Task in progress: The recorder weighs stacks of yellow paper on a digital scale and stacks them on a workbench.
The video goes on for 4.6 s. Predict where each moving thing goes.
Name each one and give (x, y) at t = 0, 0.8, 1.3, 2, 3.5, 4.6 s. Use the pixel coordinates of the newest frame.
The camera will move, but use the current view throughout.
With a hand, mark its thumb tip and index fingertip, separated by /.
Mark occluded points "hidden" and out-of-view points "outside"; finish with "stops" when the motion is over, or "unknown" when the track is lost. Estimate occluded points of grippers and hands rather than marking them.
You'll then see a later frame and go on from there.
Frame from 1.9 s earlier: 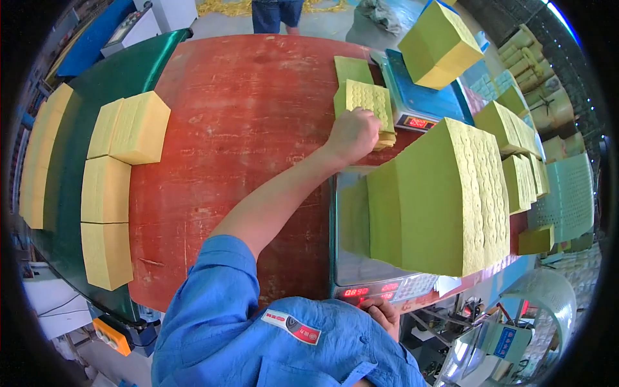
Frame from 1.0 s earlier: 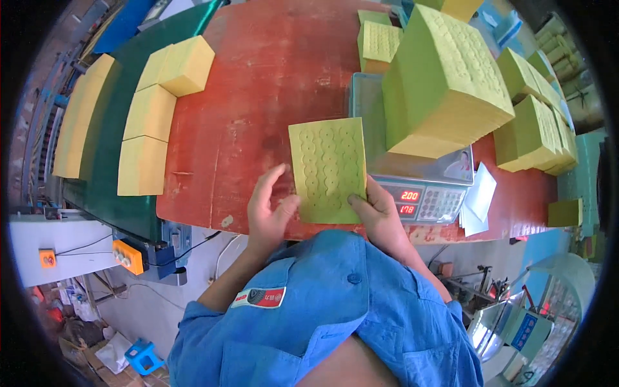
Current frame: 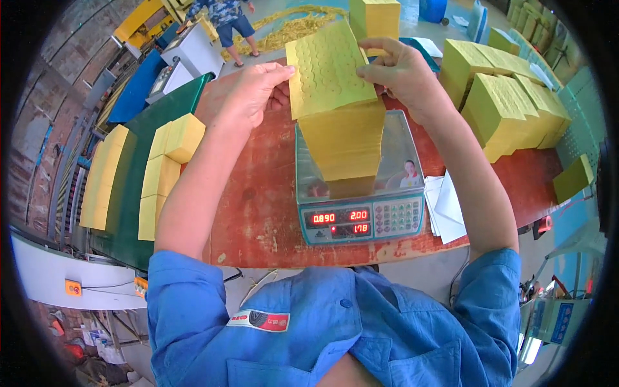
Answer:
tall stack of embossed yellow paper: (341, 137) (341, 137) (341, 137) (341, 137) (364, 137) (544, 178)
left hand: (294, 68)/(295, 79) (302, 72)/(299, 85) (239, 100)/(245, 103) (252, 160)/(260, 156) (295, 119)/(332, 119) (541, 178)/(531, 160)
right hand: (360, 70)/(360, 53) (364, 81)/(366, 62) (429, 101)/(417, 93) (421, 195)/(413, 191) (404, 199)/(402, 189) (531, 211)/(521, 209)

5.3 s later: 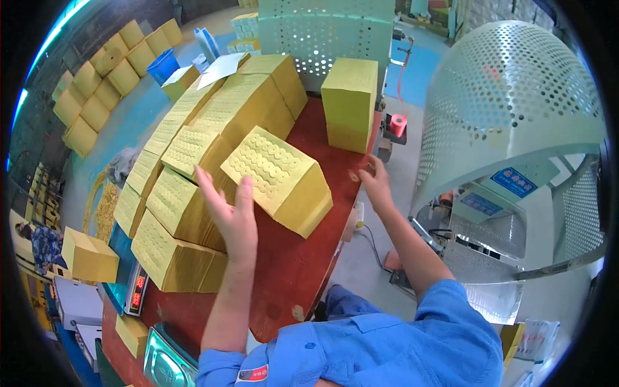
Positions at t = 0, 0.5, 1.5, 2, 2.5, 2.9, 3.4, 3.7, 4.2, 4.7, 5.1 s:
tall stack of embossed yellow paper: (278, 181) (278, 181) (278, 181) (278, 181) (278, 181) (278, 181) (282, 179) (303, 149) (308, 105) (306, 99) (300, 109)
tall stack of yellow paper: (349, 102) (347, 102) (331, 94) (324, 86) (320, 79) (310, 78) stops
left hand: (249, 174)/(205, 164) (318, 76)/(302, 82) (337, 81)/(340, 70) (337, 93)/(328, 64) (313, 88)/(323, 56) (296, 82)/(285, 47) (262, 209)/(272, 167) (282, 174)/(292, 132) (297, 119)/(303, 84) (306, 126)/(301, 91) (271, 278)/(234, 258)
right hand: (360, 170)/(369, 155) (375, 120)/(367, 114) (323, 154)/(321, 135) (345, 132)/(357, 127) (338, 117)/(348, 113) (343, 149)/(346, 143) (299, 266)/(291, 248) (301, 226)/(299, 202) (317, 157)/(311, 150) (317, 156)/(311, 152) (265, 254)/(254, 254)

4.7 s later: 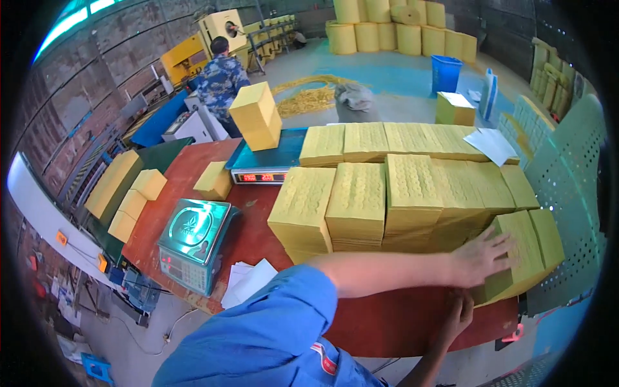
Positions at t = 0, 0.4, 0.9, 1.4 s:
left hand: (484, 280)/(514, 258) (328, 319)/(335, 283) (175, 310)/(167, 289) (134, 284)/(128, 273)
right hand: (459, 299)/(462, 290) (349, 305)/(345, 296) (176, 299)/(175, 298) (133, 277)/(132, 277)

